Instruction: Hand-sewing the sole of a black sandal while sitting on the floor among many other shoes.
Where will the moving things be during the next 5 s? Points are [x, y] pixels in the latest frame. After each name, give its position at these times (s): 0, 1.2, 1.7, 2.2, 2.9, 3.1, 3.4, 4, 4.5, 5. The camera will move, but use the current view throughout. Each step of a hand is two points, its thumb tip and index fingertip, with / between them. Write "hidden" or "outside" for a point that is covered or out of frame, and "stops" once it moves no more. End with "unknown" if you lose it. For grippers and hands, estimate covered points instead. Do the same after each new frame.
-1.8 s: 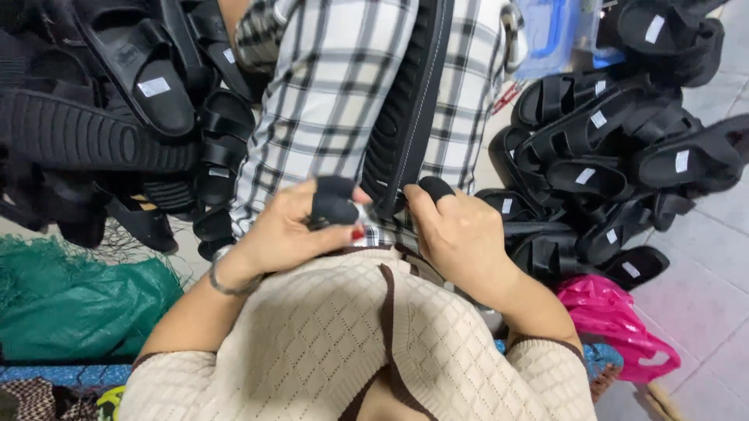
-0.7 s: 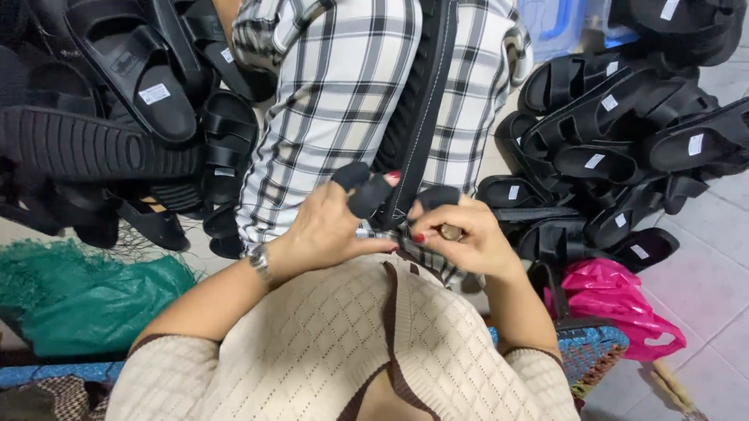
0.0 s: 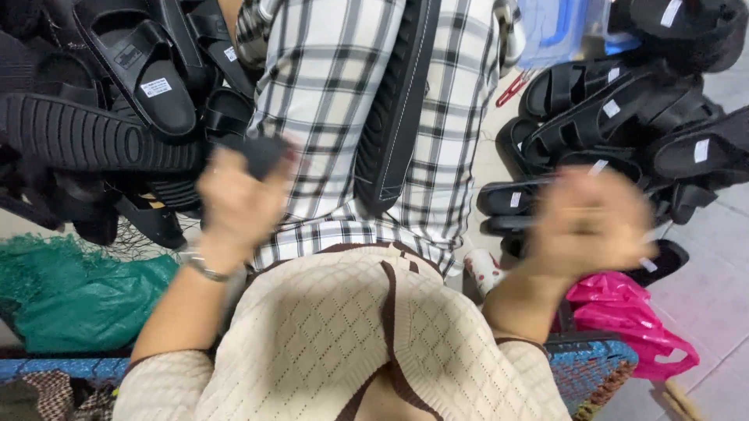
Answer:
black sandal with white stitching: [398, 103] [398, 103] [407, 100] [412, 92] [410, 90] [406, 85] [409, 85] [396, 93] [406, 97] [404, 101]
sewing awl: [585, 225] [533, 131] [438, 188] [436, 186] [411, 186] [412, 185] [415, 185] [403, 194] [401, 196] [450, 214]
left hand: [287, 160]/[279, 154] [278, 199]/[282, 221] [374, 230]/[382, 113] [397, 220]/[392, 117] [365, 198]/[368, 177] [376, 216]/[363, 198] [352, 204]/[363, 177] [357, 200]/[331, 205] [367, 215]/[361, 196] [364, 226]/[332, 159]
right hand: [562, 180]/[564, 170] [501, 131]/[504, 119] [436, 205]/[411, 180] [435, 208]/[411, 174] [419, 199]/[413, 185] [418, 202]/[406, 183] [433, 206]/[412, 184] [412, 206]/[395, 188] [408, 208]/[394, 193] [427, 230]/[431, 205]

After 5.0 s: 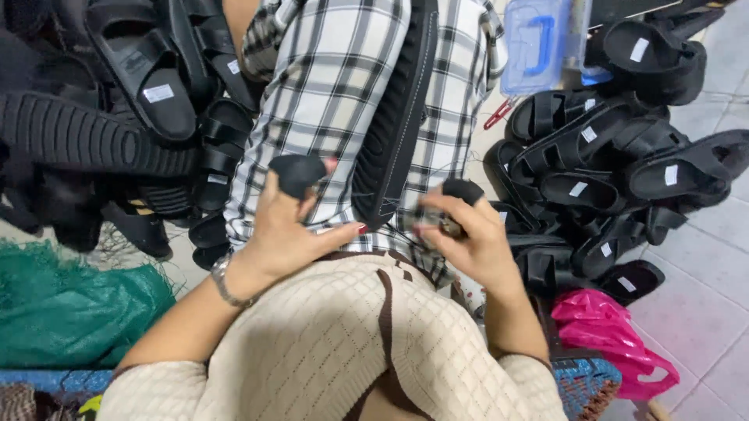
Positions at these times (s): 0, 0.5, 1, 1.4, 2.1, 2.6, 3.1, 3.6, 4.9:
sewing awl: [442, 220] [433, 213] [615, 218] [434, 232] [515, 148] [428, 201] [415, 198] [401, 195] [399, 201]
thin sewing thread: [377, 199] [393, 206] [396, 197] [389, 212] [382, 198] [377, 199] [376, 195] [374, 190] [368, 193]
left hand: [360, 229]/[333, 164] [384, 230]/[372, 164] [243, 159]/[212, 140] [350, 241]/[324, 240] [261, 189]/[240, 207] [365, 237]/[384, 128] [385, 230]/[388, 131] [356, 215]/[363, 199] [366, 221]/[361, 202]
right hand: [421, 235]/[425, 211] [412, 218]/[419, 203] [601, 183]/[591, 198] [413, 225]/[410, 221] [487, 164]/[490, 133] [422, 219]/[402, 192] [410, 215]/[395, 186] [406, 207]/[405, 196] [406, 212]/[391, 197]

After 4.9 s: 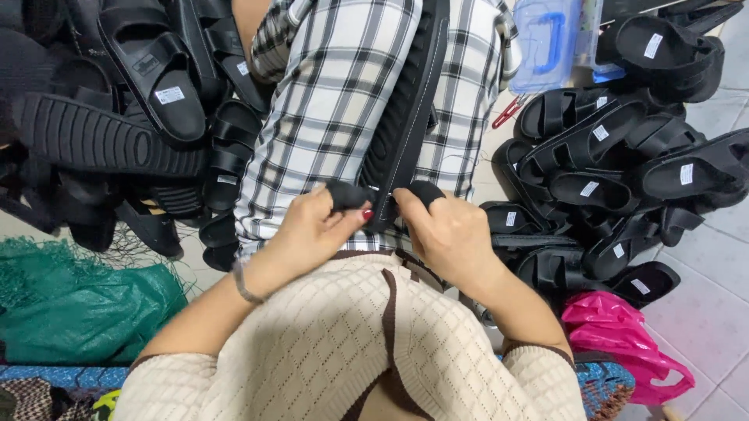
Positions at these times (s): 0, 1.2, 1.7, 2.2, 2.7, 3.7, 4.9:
sewing awl: [405, 199] [415, 211] [430, 213] [453, 185] [434, 198] [415, 198] [458, 202]
thin sewing thread: [373, 191] [387, 197] [394, 196] [389, 203] [379, 189] [378, 193] [395, 201]
left hand: [372, 220]/[367, 200] [370, 216]/[367, 167] [358, 215]/[328, 219] [364, 229]/[333, 238] [270, 136]/[238, 66] [366, 209]/[349, 196] [391, 225]/[380, 157]
right hand: [412, 210]/[397, 196] [438, 208]/[422, 182] [422, 210]/[424, 183] [409, 171]/[411, 179] [433, 214]/[413, 186] [416, 208]/[410, 190] [417, 223]/[418, 220]

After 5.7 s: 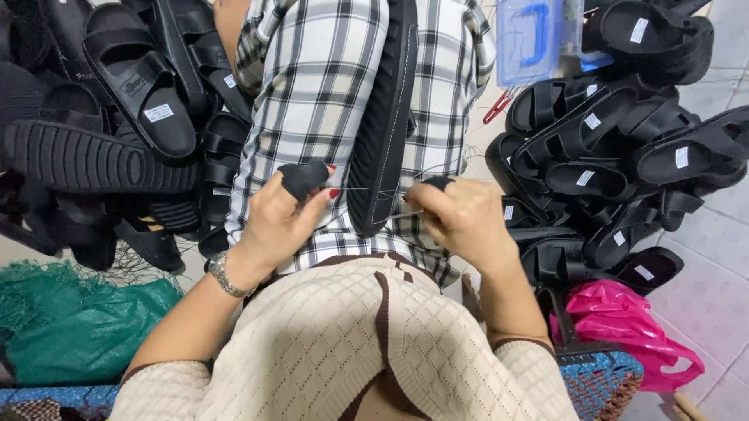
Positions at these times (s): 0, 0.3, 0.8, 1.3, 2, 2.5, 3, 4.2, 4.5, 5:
black sandal with white stitching: [386, 117] [386, 117] [386, 117] [386, 117] [374, 131] [371, 145] [377, 142] [384, 139] [387, 144] [379, 143]
sewing awl: [419, 201] [411, 196] [421, 211] [451, 172] [379, 190] [548, 175] [412, 203] [397, 201] [397, 207] [434, 229]
thin sewing thread: [369, 191] [369, 188] [378, 194] [376, 198] [435, 159] [364, 215] [356, 206] [356, 196] [367, 203] [357, 206]
left hand: [331, 189]/[330, 175] [333, 190]/[329, 181] [339, 217]/[311, 224] [358, 222]/[319, 230] [382, 245]/[350, 194] [165, 153]/[125, 151] [351, 250]/[358, 147] [342, 235]/[343, 222] [363, 221]/[359, 204] [376, 248]/[355, 173]
right hand: [422, 199]/[414, 192] [419, 192]/[415, 183] [406, 208]/[406, 178] [414, 163]/[412, 171] [359, 179]/[399, 106] [529, 191]/[540, 164] [407, 219]/[381, 198] [407, 220]/[402, 205] [403, 215]/[398, 207] [408, 237]/[407, 220]

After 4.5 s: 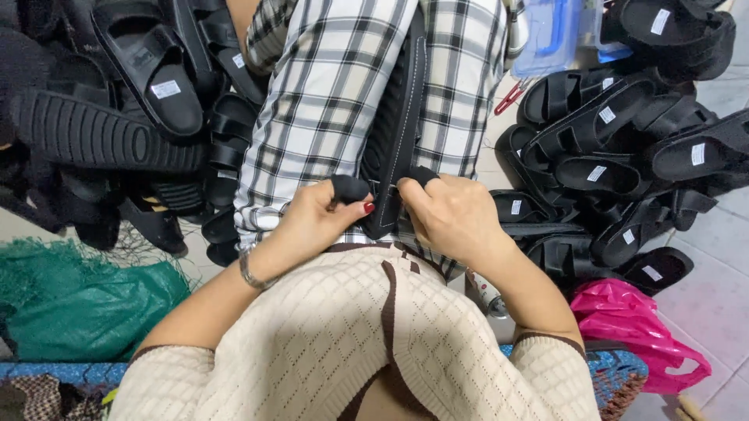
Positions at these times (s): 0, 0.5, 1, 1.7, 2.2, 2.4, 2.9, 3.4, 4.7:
sewing awl: [406, 191] [445, 214] [458, 208] [431, 227] [594, 183] [421, 207] [434, 183] [424, 188] [401, 184]
left hand: [370, 206]/[367, 187] [383, 233]/[363, 155] [353, 196]/[318, 170] [377, 223]/[368, 152] [234, 148]/[211, 147] [355, 211]/[326, 208] [349, 235]/[315, 243] [275, 152]/[245, 74] [348, 204]/[358, 188]
right hand: [412, 199]/[407, 191] [418, 222]/[417, 204] [415, 221]/[417, 216] [427, 231]/[418, 224] [580, 167]/[587, 135] [419, 211]/[418, 173] [402, 170]/[403, 179] [424, 206]/[402, 179] [406, 196]/[402, 186]

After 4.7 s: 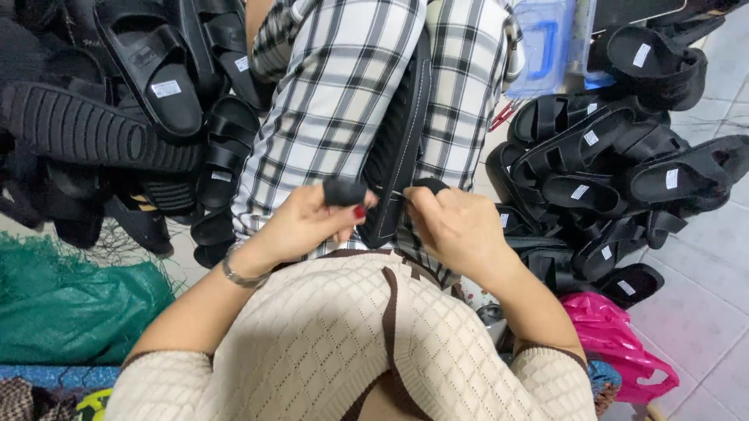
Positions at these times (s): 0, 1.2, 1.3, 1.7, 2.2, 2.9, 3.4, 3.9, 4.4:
black sandal with white stitching: [401, 138] [405, 139] [404, 139] [398, 138] [398, 138] [394, 140] [389, 153] stops
sewing awl: [410, 195] [461, 219] [454, 233] [539, 211] [462, 218] [402, 168] [452, 178] [470, 174] [481, 198]
thin sewing thread: [382, 193] [395, 202] [397, 202] [383, 190] [398, 200] [394, 198] [392, 196] [375, 205] [389, 203]
left hand: [359, 212]/[369, 198] [385, 228]/[378, 163] [385, 228]/[378, 164] [308, 177]/[298, 175] [366, 243]/[369, 240] [383, 238]/[353, 176] [377, 259]/[366, 208] [246, 143]/[225, 108] [367, 236]/[373, 125]
right hand: [414, 207]/[411, 197] [425, 235]/[420, 237] [442, 236]/[426, 234] [515, 190]/[514, 175] [428, 218]/[426, 221] [374, 161]/[444, 99] [425, 175]/[440, 131] [472, 184]/[471, 172] [479, 197]/[468, 173]

